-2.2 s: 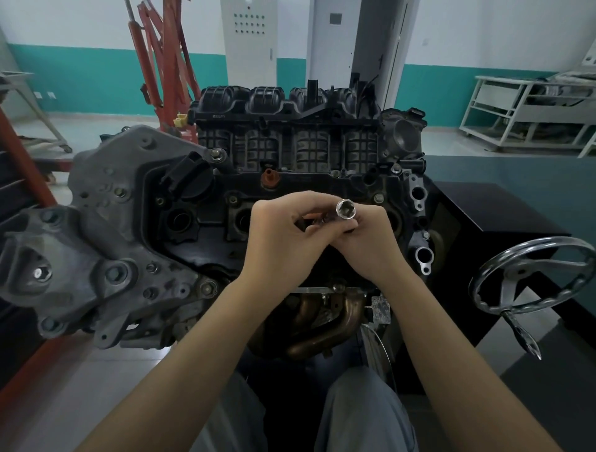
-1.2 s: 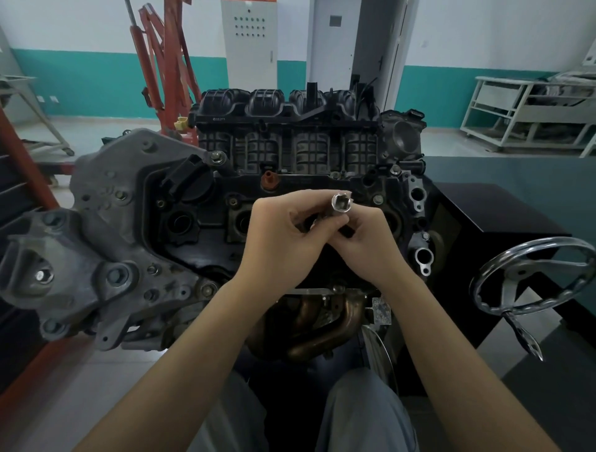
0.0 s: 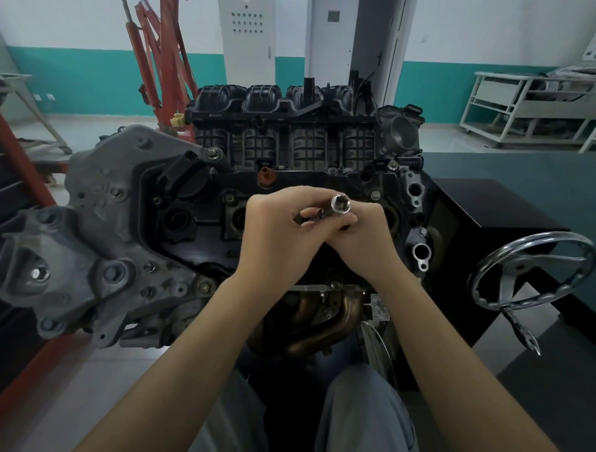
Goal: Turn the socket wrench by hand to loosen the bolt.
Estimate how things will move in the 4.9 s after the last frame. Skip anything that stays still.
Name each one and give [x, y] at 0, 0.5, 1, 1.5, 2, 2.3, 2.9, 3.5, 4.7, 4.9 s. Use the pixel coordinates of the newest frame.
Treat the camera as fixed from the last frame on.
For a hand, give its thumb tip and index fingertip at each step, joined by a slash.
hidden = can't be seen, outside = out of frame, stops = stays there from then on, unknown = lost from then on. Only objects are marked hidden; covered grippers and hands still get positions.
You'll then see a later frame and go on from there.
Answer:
left hand: [346, 212]/[343, 192] [338, 211]/[341, 186] [336, 214]/[342, 181] [335, 214]/[343, 186] [341, 224]/[341, 199] [334, 216]/[343, 191] [342, 220]/[342, 199] [339, 217]/[347, 195] [345, 215]/[345, 192] [338, 216]/[343, 186]

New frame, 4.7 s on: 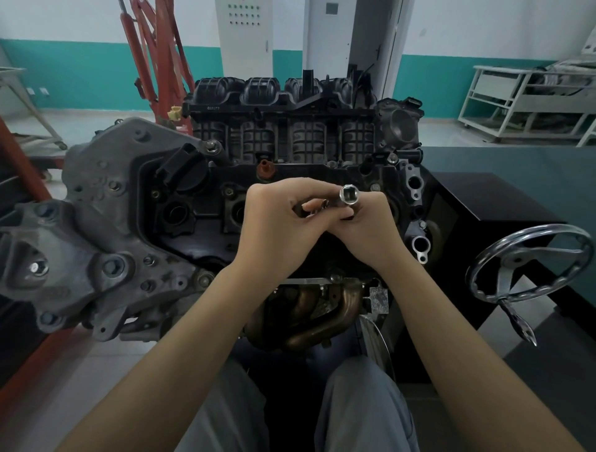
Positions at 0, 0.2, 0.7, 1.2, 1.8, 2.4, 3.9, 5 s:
chrome socket wrench extension bar: [347, 196] [342, 193] [343, 195] [339, 197] [339, 192] [343, 191] [342, 189] [335, 204]
left hand: [345, 207]/[346, 184] [338, 208]/[344, 178] [343, 213]/[345, 183] [348, 210]/[348, 180] [336, 206]/[340, 175] [349, 210]/[349, 179] [341, 205]/[347, 172] [344, 214]/[345, 189]

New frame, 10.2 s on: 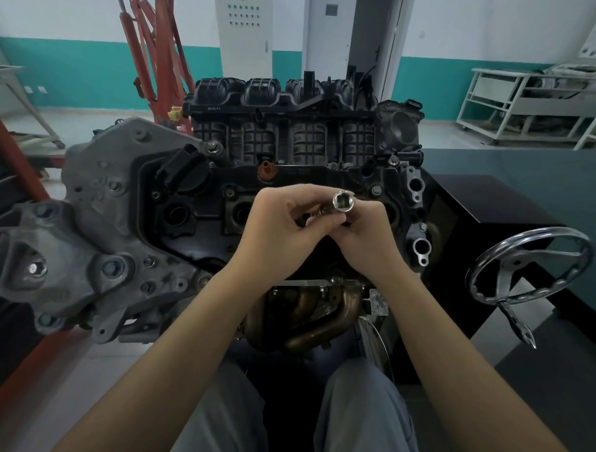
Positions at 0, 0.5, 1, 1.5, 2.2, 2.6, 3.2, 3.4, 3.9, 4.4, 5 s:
chrome socket wrench extension bar: [342, 202] [347, 199] [339, 207] [326, 200] [341, 209] [337, 208] [341, 206] [338, 204] [352, 209] [339, 208] [340, 206]
left hand: [340, 216]/[350, 188] [346, 223]/[347, 178] [346, 218]/[347, 192] [339, 210]/[340, 187] [346, 223]/[353, 196] [343, 224]/[355, 202] [345, 219]/[348, 196] [337, 218]/[347, 194] [342, 219]/[350, 197] [341, 216]/[345, 194] [340, 214]/[342, 196]

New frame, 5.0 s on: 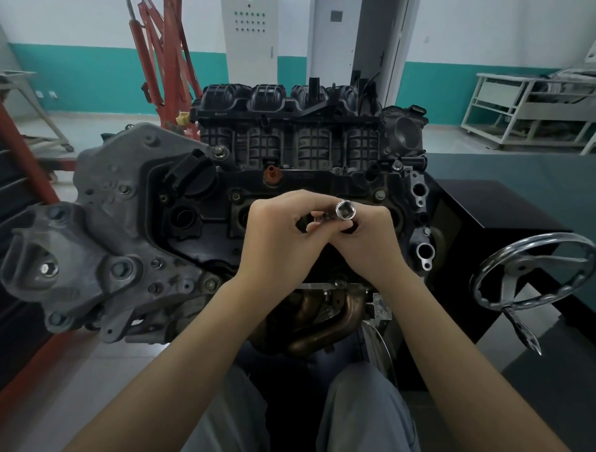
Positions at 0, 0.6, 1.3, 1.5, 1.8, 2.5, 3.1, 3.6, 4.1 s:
left hand: [343, 218]/[346, 200] [344, 221]/[352, 194] [347, 219]/[348, 201] [343, 220]/[352, 195] [343, 217]/[348, 197] [348, 220]/[350, 198] [349, 211]/[351, 190] stops

